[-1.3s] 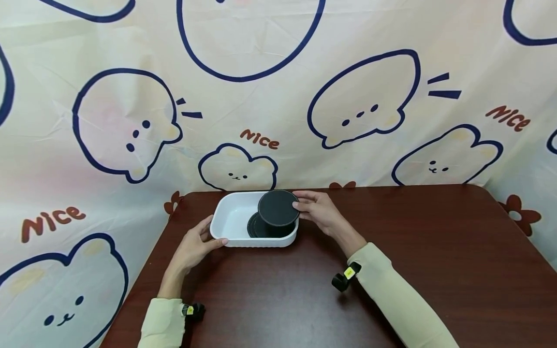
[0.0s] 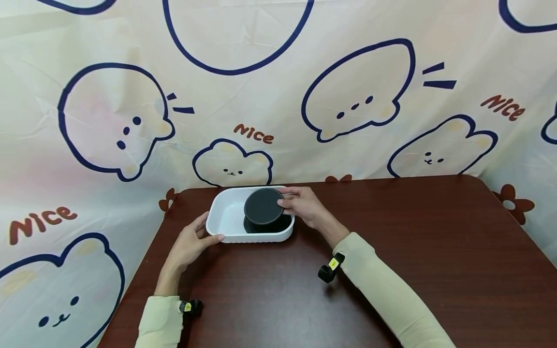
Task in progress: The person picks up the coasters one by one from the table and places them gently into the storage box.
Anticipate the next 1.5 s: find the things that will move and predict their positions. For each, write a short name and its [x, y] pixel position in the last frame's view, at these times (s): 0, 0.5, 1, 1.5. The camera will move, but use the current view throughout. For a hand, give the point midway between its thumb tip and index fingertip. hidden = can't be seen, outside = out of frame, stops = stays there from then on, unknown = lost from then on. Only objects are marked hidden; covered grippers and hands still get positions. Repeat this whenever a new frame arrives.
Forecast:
round black coaster: [264, 207] [262, 212] [263, 220] [263, 220]
right hand: [272, 196] [267, 201] [273, 197] [296, 197]

